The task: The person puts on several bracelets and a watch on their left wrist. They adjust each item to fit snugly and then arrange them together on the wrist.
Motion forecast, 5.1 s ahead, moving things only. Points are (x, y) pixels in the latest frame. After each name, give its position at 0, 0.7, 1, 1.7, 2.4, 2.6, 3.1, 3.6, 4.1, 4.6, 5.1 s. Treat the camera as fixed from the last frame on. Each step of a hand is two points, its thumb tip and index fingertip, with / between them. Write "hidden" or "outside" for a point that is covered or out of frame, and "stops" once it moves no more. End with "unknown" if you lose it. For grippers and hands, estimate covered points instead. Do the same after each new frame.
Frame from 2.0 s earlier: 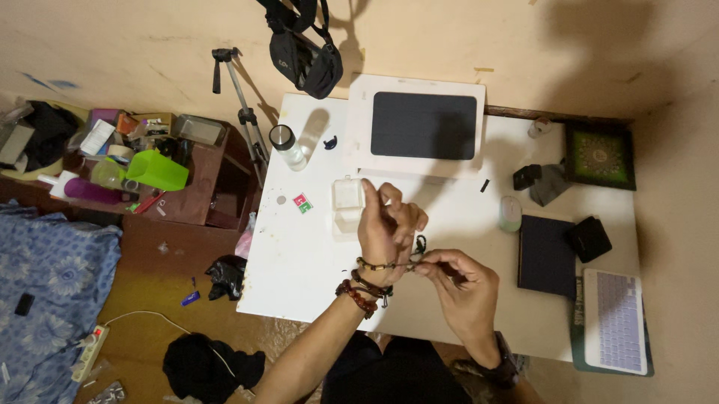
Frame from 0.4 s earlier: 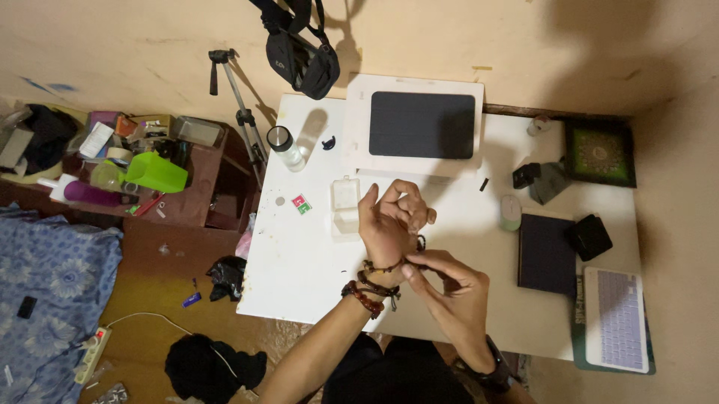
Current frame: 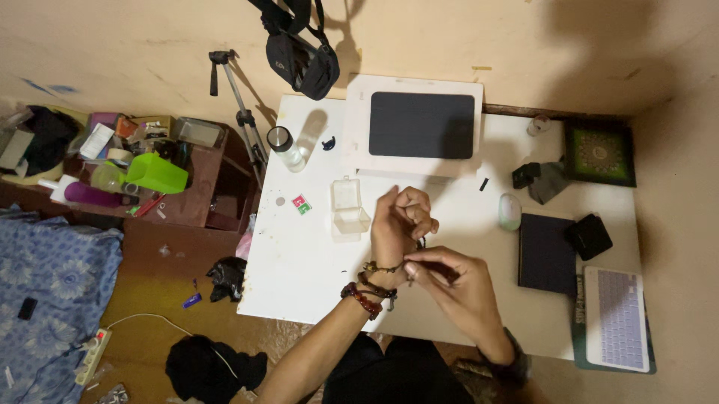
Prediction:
left hand: (394, 186)/(421, 210) (356, 188)/(373, 192) (353, 186)/(370, 192) (427, 198)/(425, 222) (396, 181)/(405, 201) (387, 183)/(396, 207) (375, 189)/(386, 200) (373, 185)/(385, 201) (374, 182)/(384, 198) (368, 172)/(376, 190) (362, 177)/(371, 192)
right hand: (413, 272)/(410, 261) (398, 299)/(404, 283) (392, 286)/(397, 274) (421, 244)/(438, 233) (405, 268)/(407, 256) (402, 263)/(409, 249) (401, 258)/(406, 254) (400, 257)/(403, 253) (403, 258)/(405, 252) (398, 272)/(400, 263) (391, 278)/(396, 268)

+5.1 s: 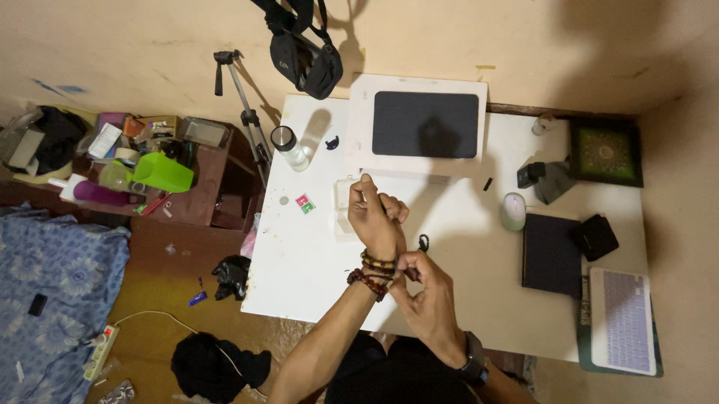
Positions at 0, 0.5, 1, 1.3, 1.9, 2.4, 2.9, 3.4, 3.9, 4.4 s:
black beaded bracelet: (424, 244) (424, 244) (424, 244) (424, 244) (424, 244) (424, 244) (413, 229) (444, 185) (501, 193) (467, 217)
left hand: (365, 178)/(374, 192) (391, 170)/(398, 181) (399, 171)/(411, 182) (406, 174)/(416, 185) (408, 188)/(431, 190) (364, 223)/(383, 225) (363, 241)/(376, 241) (419, 243)/(421, 225) (424, 237)/(428, 229) (408, 234)/(414, 223)
right hand: (393, 278)/(399, 268) (390, 277)/(390, 273) (393, 270)/(399, 253) (391, 273)/(394, 259) (414, 257)/(414, 247) (427, 247)/(429, 238) (416, 252)/(423, 245) (434, 242)/(429, 233) (437, 246)/(449, 223) (432, 241)/(432, 226)

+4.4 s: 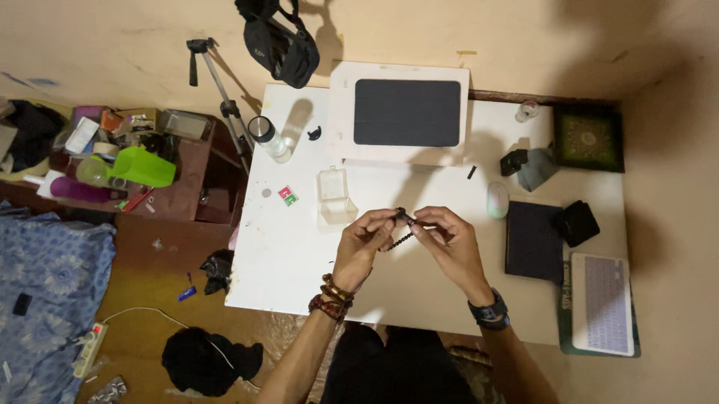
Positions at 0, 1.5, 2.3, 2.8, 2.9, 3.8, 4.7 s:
black beaded bracelet: (400, 227) (440, 238) (481, 241) (417, 247) (419, 246) (442, 238) (437, 236)
left hand: (391, 225)/(397, 213) (434, 257)/(435, 252) (445, 250)/(437, 234) (430, 248)/(420, 235) (432, 255)/(426, 233) (423, 255)/(427, 248) (435, 246)/(422, 231)
right hand: (416, 231)/(416, 216) (421, 249)/(418, 239) (428, 238)/(426, 202) (404, 247)/(401, 237) (403, 245)/(398, 235) (435, 214)/(447, 179) (383, 242)/(392, 200)

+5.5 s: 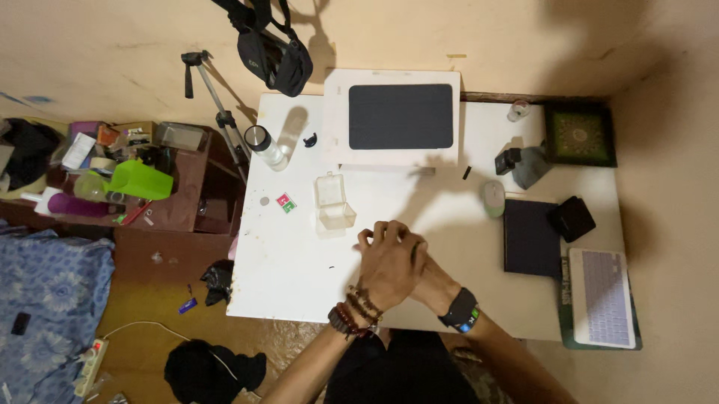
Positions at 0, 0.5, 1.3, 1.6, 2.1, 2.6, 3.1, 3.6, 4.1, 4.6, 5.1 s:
black beaded bracelet: (434, 231) (439, 228) (439, 230) (452, 250) (455, 256) (453, 252) (458, 257) (456, 263) (457, 261) (460, 252) (461, 258)
left hand: (423, 247)/(417, 247) (427, 237)/(425, 217) (423, 246)/(422, 231) (438, 267)/(442, 259) (442, 264)/(430, 255) (429, 250)/(423, 243) (451, 272)/(436, 252) (439, 254)/(434, 247) (445, 257)/(437, 243) (442, 269)/(436, 257) (437, 265)/(430, 258)
right hand: (377, 268)/(364, 245) (409, 211)/(417, 174) (438, 191)/(442, 166) (418, 193)/(413, 170) (460, 172)/(412, 156) (454, 177)/(426, 191) (485, 188)/(441, 202) (487, 191)/(440, 207) (495, 197)/(451, 212) (480, 187)/(456, 202) (485, 191)/(458, 204)

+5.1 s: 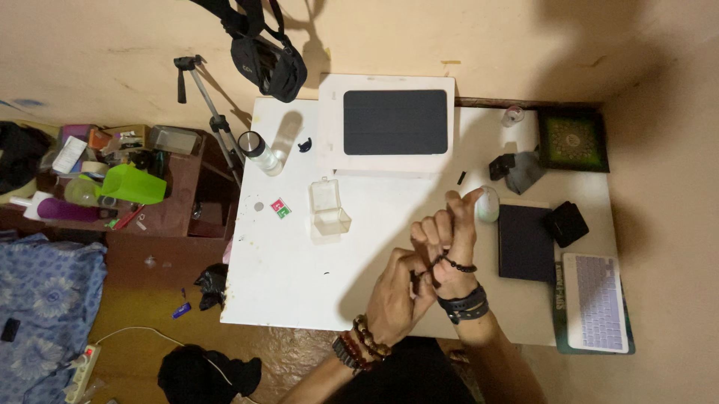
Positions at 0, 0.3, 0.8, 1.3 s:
left hand: (433, 272)/(426, 265) (435, 285)/(426, 276) (431, 283)/(426, 278) (435, 287)/(432, 280)
right hand: (481, 198)/(453, 211) (487, 192)/(474, 208) (499, 184)/(474, 207) (497, 193)/(463, 209)

